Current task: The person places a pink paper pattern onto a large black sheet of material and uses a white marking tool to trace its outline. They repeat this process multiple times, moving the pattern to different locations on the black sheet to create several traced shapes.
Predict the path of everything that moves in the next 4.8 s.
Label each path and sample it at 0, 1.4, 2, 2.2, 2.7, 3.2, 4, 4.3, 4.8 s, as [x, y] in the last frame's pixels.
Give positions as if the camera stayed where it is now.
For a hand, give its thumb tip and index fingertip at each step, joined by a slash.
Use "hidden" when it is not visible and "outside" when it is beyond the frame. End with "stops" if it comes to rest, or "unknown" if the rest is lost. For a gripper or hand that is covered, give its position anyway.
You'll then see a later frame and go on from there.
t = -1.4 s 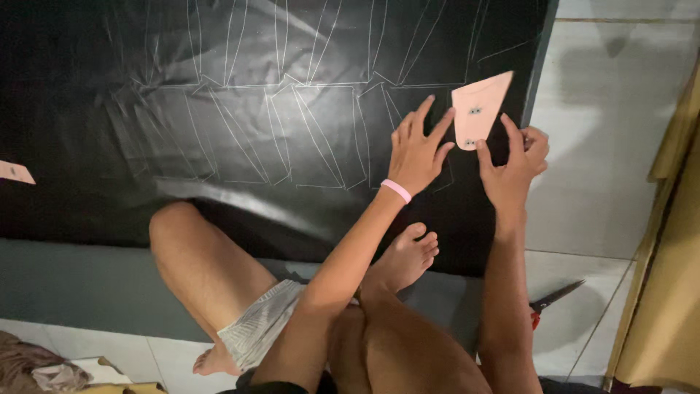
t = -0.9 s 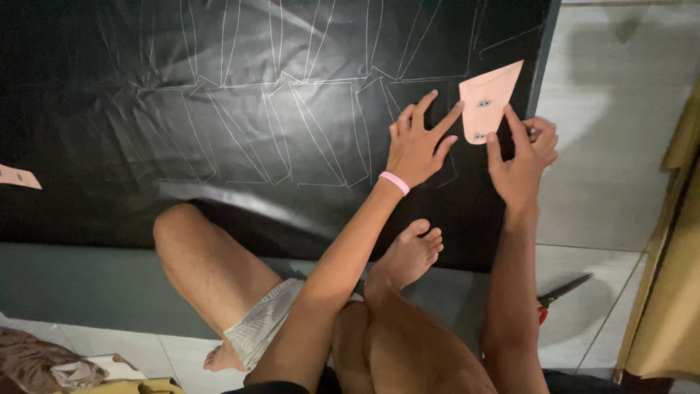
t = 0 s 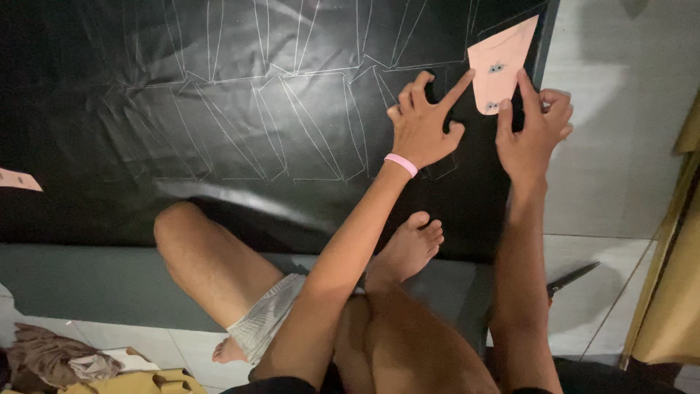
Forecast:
short pink paper pattern with rounded tip: [499, 66] [500, 61] [499, 62] [500, 62] [488, 81] [481, 86] stops
left hand: [456, 128]/[471, 77] [455, 127]/[469, 72] [452, 126]/[469, 73] [453, 126]/[470, 74] [441, 125]/[453, 80] [439, 124]/[450, 89] stops
right hand: [504, 107]/[521, 76] [505, 106]/[519, 74] [504, 106]/[519, 74] [504, 105]/[519, 74] [493, 120]/[509, 92] [481, 127]/[502, 99] [485, 130]/[501, 102] [482, 130]/[499, 103] [479, 129]/[498, 101]

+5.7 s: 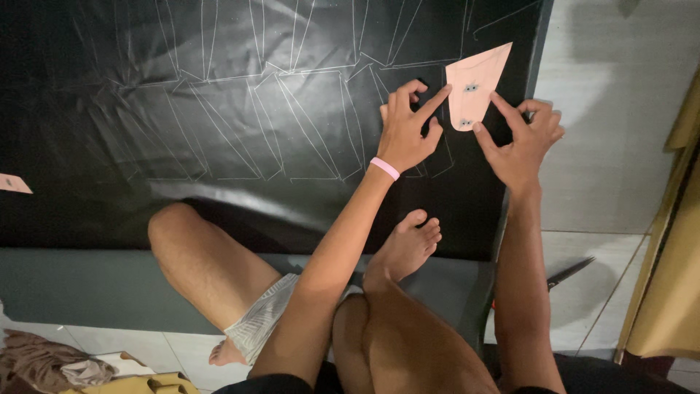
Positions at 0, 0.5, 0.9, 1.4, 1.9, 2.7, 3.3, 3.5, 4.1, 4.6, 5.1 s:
short pink paper pattern with rounded tip: [475, 85] [477, 81] [475, 85] [476, 83] [474, 85] [478, 86] [477, 86] [476, 87] [476, 88] [478, 88] [446, 100]
thin white marking pen: hidden hidden hidden hidden [515, 44] [466, 136] [477, 127] [492, 110] [486, 92] [510, 108] hidden
left hand: [435, 123]/[450, 89] [467, 112]/[476, 83] [460, 115]/[480, 91] [469, 114]/[492, 96] [462, 119]/[484, 92] [461, 120]/[468, 95] [453, 128]/[490, 49] [455, 131]/[491, 41] [454, 127]/[488, 45] [475, 92]/[497, 89] [455, 104]/[433, 75]
right hand: [475, 129]/[493, 102] [487, 128]/[505, 97] [530, 101]/[513, 93] [474, 121]/[469, 105] [543, 58]/[530, 61] [493, 151]/[480, 144] [501, 136]/[489, 131] [514, 117]/[501, 112] [509, 98]/[499, 93] [553, 110]/[535, 108] [556, 179]/[541, 179]

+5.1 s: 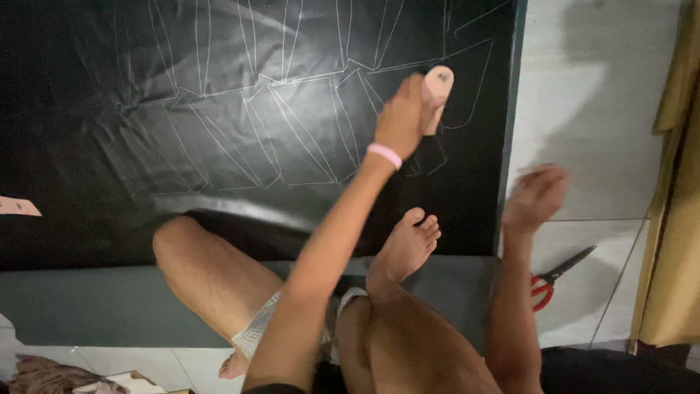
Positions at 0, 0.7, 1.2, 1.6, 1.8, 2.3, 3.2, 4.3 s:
short pink paper pattern with rounded tip: [435, 98] [476, 149] stops
left hand: [445, 102]/[422, 76] [442, 163]/[451, 127] [440, 179]/[456, 139] [440, 180]/[456, 139] [441, 180]/[457, 141] [441, 179]/[460, 141] [433, 157]/[457, 145] [445, 178]/[463, 141]
right hand: [550, 169]/[535, 170] [474, 175]/[499, 164] [473, 177]/[492, 162] [473, 174]/[490, 159] [474, 174]/[495, 161] [474, 178]/[494, 163] [471, 177]/[509, 165] [471, 177]/[501, 167]

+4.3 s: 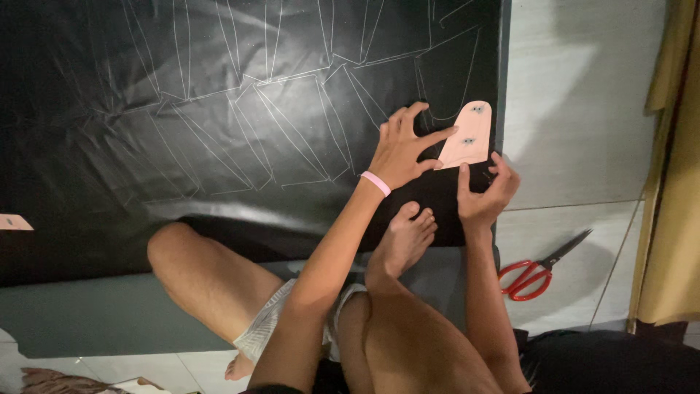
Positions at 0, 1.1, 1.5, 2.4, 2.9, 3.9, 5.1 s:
short pink paper pattern with rounded tip: [468, 139] [473, 131] [469, 132] [472, 132] [469, 137] [470, 140] [333, 91]
thin white marking pen: hidden hidden hidden [494, 131] [445, 175] [491, 114] [487, 172]
left hand: [438, 169]/[454, 131] [459, 153]/[471, 125] [441, 159]/[470, 128] [465, 153]/[476, 137] [442, 152]/[465, 129] [447, 149]/[462, 137] [358, 124]/[350, 101]
right hand: [464, 166]/[494, 155] [497, 155]/[523, 143] [460, 179]/[450, 168] [510, 158]/[498, 148] [474, 188]/[464, 185] [518, 126]/[505, 125] outside

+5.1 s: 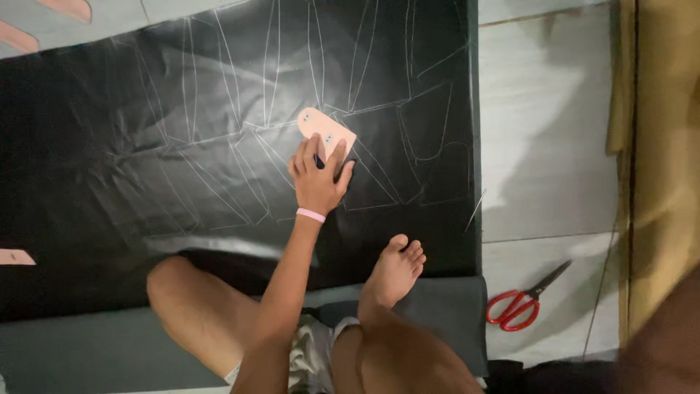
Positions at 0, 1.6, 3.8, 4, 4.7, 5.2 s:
short pink paper pattern with rounded tip: [327, 135] [329, 130] [245, 211] [245, 208] [79, 212] [121, 296]
left hand: [350, 163]/[343, 143] [349, 156]/[342, 137] [234, 217]/[220, 212] [237, 215]/[221, 211] [83, 216]/[61, 195] [120, 298]/[100, 288]
right hand: [667, 122]/[664, 126] [677, 216]/[671, 198] unknown

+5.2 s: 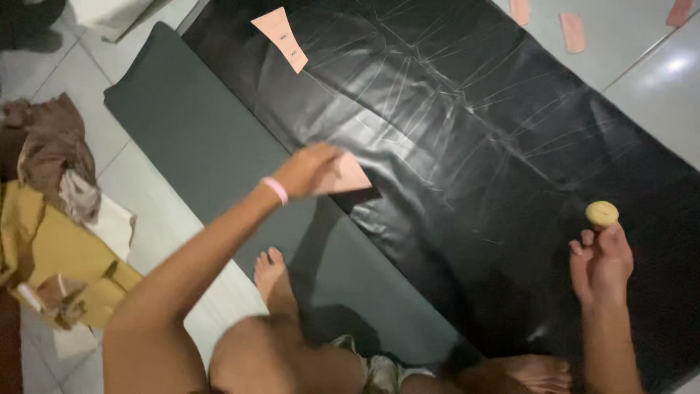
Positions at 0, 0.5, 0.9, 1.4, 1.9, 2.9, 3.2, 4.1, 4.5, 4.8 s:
short pink paper pattern with rounded tip: [346, 175] [348, 171] [342, 156] [348, 170] [395, 269] [339, 127] [385, 155] stops
thin white marking pen: outside outside outside outside outside hidden hidden hidden [381, 232] hidden
small round yellow object: [602, 213] [512, 174] [512, 174] [512, 174] [512, 174] [512, 174] [512, 174] [512, 174] [512, 174] hidden
long flared pink paper pattern: [281, 37] [281, 37] [281, 37] [281, 37] [281, 37] [281, 37] [281, 37] [241, 48] [244, 55] [244, 55]
left hand: [335, 173]/[342, 153] [335, 162]/[337, 154] [332, 146]/[332, 140] [337, 164]/[337, 159] [384, 253]/[383, 251] [333, 124]/[335, 112] [361, 139]/[369, 103] [267, 84]/[266, 67] [268, 157]/[276, 124] [267, 154]/[275, 122]
right hand: [612, 223]/[603, 218] [560, 288]/[554, 282] [474, 345]/[491, 348] [366, 387]/[374, 390] outside [536, 262]/[544, 259] [434, 220]/[435, 215] [396, 238]/[415, 234] [358, 240]/[388, 232] [347, 238]/[374, 223]

